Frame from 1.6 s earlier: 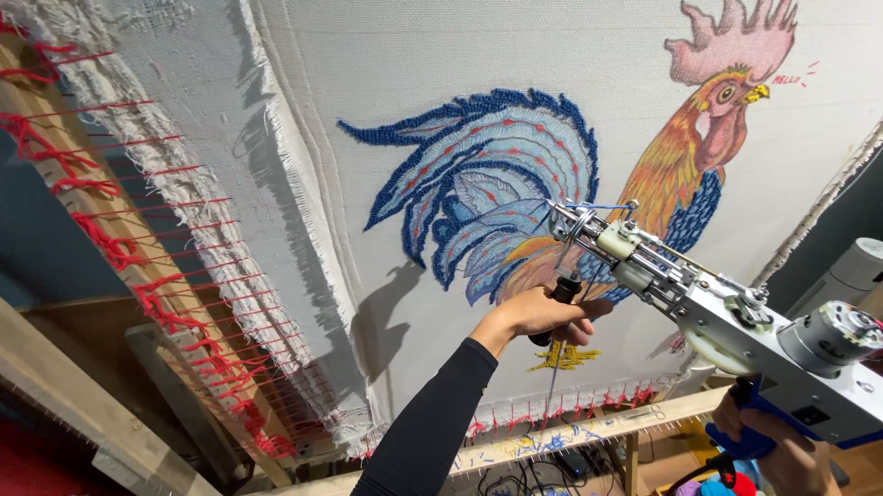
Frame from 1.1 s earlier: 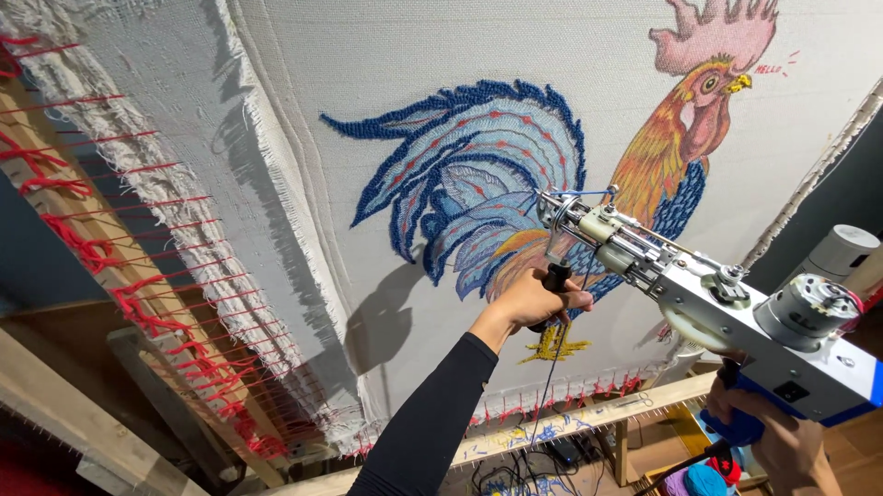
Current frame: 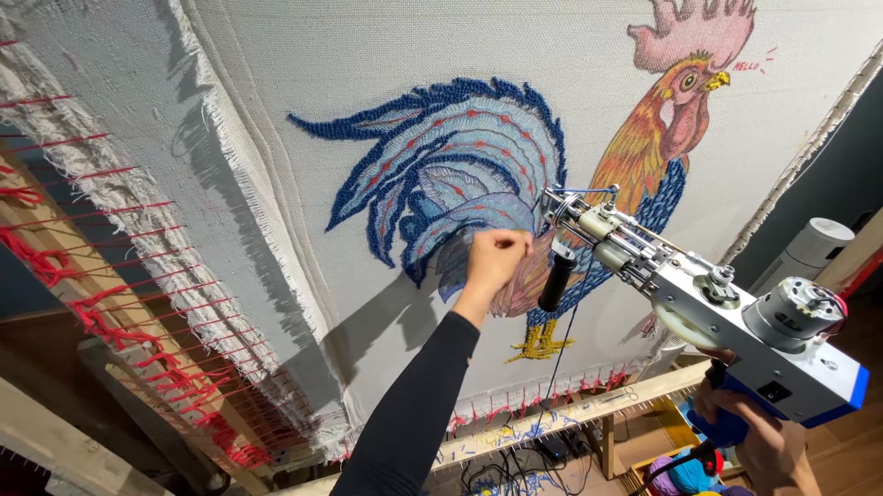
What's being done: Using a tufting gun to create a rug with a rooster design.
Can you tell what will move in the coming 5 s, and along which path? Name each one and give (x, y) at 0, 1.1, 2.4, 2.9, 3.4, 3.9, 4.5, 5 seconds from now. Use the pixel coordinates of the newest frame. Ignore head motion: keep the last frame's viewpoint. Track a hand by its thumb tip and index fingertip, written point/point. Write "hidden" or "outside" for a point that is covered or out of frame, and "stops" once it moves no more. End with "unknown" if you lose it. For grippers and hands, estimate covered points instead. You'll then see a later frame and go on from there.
silver and blue tufting gun: (704, 306) (671, 303) (596, 293) (586, 292) (586, 293) (581, 289) (583, 285) (589, 285)
left hand: (529, 238)/(528, 238) (572, 286)/(556, 284) (532, 247)/(524, 241) (515, 242)/(521, 244) (516, 234)/(518, 240) (508, 228)/(504, 233) (525, 226)/(524, 234) (524, 226)/(524, 228)
right hand: (728, 397)/(716, 362) (692, 386)/(674, 348) (608, 372)/(619, 361) (604, 374)/(613, 344) (613, 368)/(617, 336) (622, 374)/(622, 328) (635, 369)/(629, 319) (629, 356)/(631, 316)

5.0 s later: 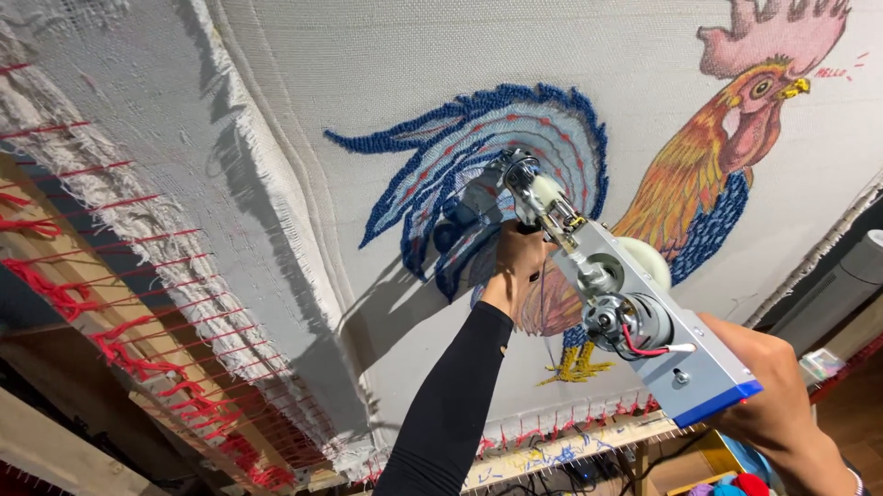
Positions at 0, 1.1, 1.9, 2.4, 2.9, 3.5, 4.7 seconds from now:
silver and blue tufting gun: (624, 293) (788, 311) (779, 348) (779, 347) (777, 347) (770, 346) (717, 330)
left hand: (552, 229)/(552, 231) (652, 287)/(647, 286) (563, 207)/(545, 207) (564, 218)/(544, 217) (554, 206)/(539, 205) (550, 206)/(538, 203) (611, 300)/(604, 299)
right hand: (671, 372)/(674, 329) (845, 418)/(844, 397) (796, 454)/(778, 424) (795, 455)/(777, 416) (795, 455)/(771, 405) (786, 456)/(764, 403) (740, 434)/(711, 387)

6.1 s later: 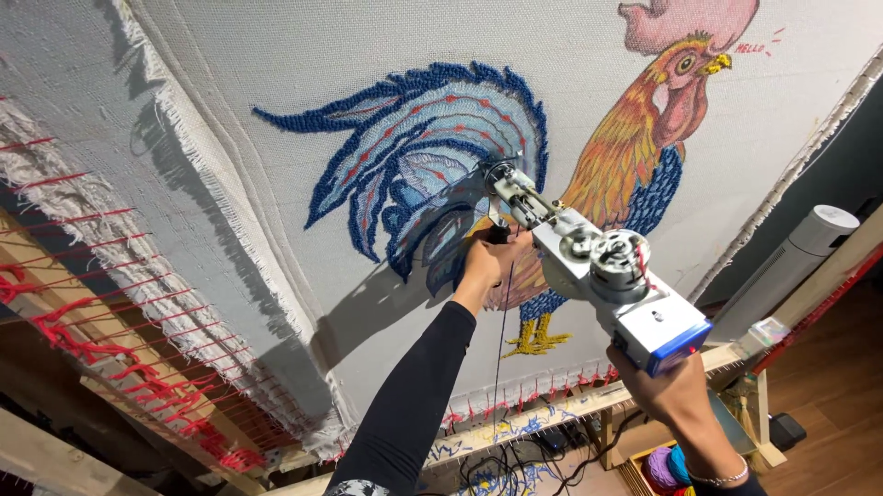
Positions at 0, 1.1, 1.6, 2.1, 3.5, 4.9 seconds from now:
silver and blue tufting gun: (600, 269) (577, 266) (575, 268) (620, 282) (664, 288) (570, 267)
left hand: (529, 234)/(523, 234) (497, 233)/(518, 219) (502, 222)/(507, 227) (533, 245)/(526, 251) (541, 278)/(552, 271) (490, 216)/(495, 215)
right hand: (615, 349)/(620, 330) (615, 351)/(620, 319) (610, 353)/(614, 306) (655, 346)/(652, 320) (684, 383)/(668, 340) (609, 355)/(618, 324)

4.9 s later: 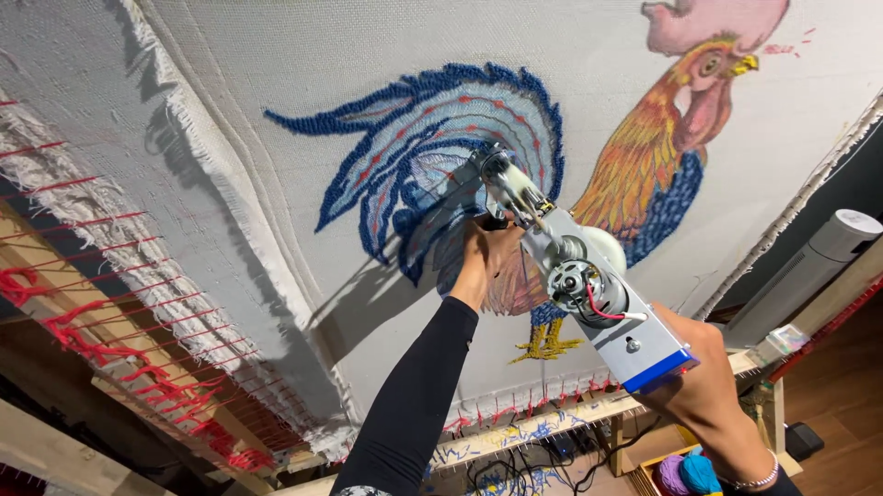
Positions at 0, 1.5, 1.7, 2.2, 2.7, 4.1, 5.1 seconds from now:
silver and blue tufting gun: (582, 273) (713, 306) (752, 317) (643, 305) (445, 332) (436, 352) (437, 363)
left hand: (501, 219)/(506, 217) (593, 302)/(605, 298) (616, 311)/(625, 313) (526, 326)/(538, 344) (380, 376)/(395, 380) (366, 366)/(378, 369) (370, 374)/(381, 380)
right hand: (623, 364)/(633, 334) (759, 397)/(736, 354) (799, 408)/(764, 371) (731, 370)/(687, 340) (518, 206)/(525, 208) (500, 184)/(506, 179) (501, 198)/(512, 194)

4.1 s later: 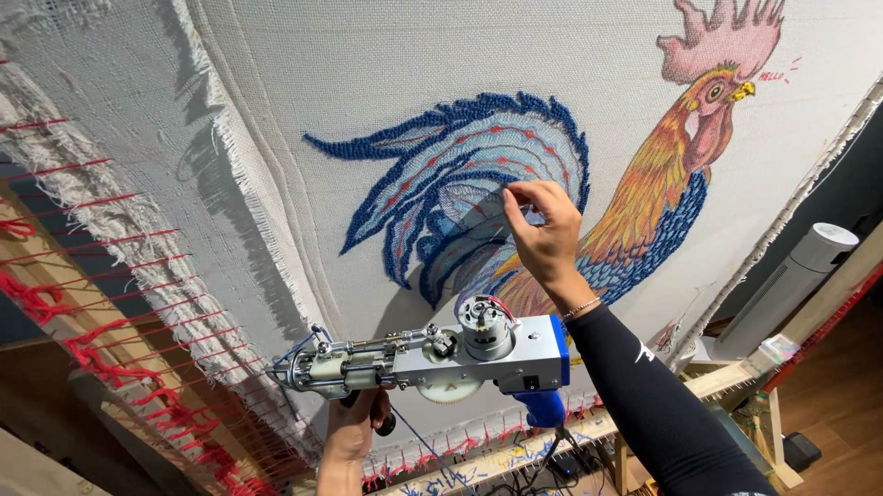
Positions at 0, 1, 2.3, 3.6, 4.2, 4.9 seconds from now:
silver and blue tufting gun: (441, 361) (442, 372) (448, 379) (616, 306) (716, 291) (710, 266)
left hand: (373, 378)/(384, 381) (375, 387)/(386, 392) (377, 391)/(384, 394) (506, 317)/(513, 314) (574, 304)/(581, 300) (563, 277)/(577, 276)
right hand: (508, 193)/(512, 189) (508, 207)/(519, 203) (492, 195)/(499, 189) (659, 377)/(639, 361) (760, 367)/(728, 353) (755, 339)/(723, 330)

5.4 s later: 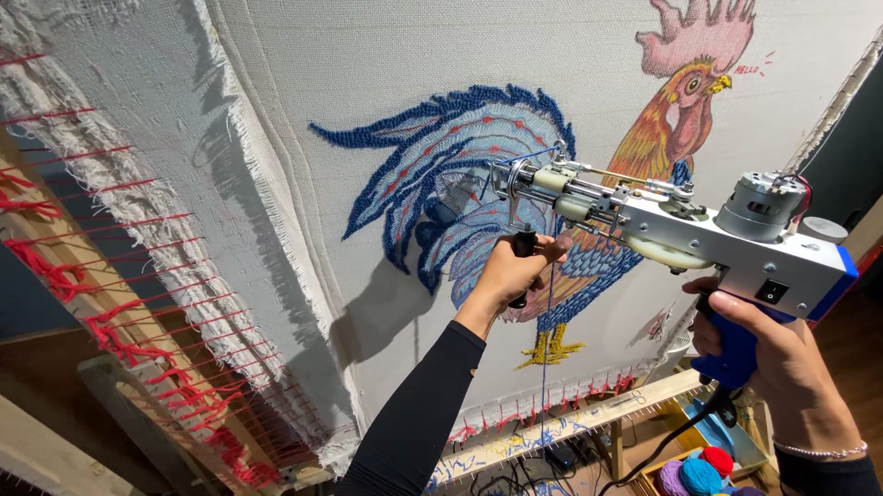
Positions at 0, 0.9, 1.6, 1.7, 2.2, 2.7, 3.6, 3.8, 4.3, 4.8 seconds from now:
silver and blue tufting gun: (679, 234) (646, 211) (600, 228) (600, 230) (597, 233) (589, 233) (703, 220) (720, 226) (729, 252) (728, 270)
left hand: (564, 245)/(558, 252) (543, 214)/(538, 223) (518, 204)/(515, 210) (515, 204)/(516, 210) (511, 205)/(518, 212) (506, 205)/(510, 205) (578, 223)/(577, 235) (595, 225)/(586, 236) (480, 164)/(469, 164) (507, 197)/(492, 197)
right hand: (719, 298)/(695, 292) (665, 278)/(671, 257) (663, 300)/(659, 238) (667, 299)/(660, 232) (663, 302)/(657, 237) (661, 289)/(651, 227) unknown

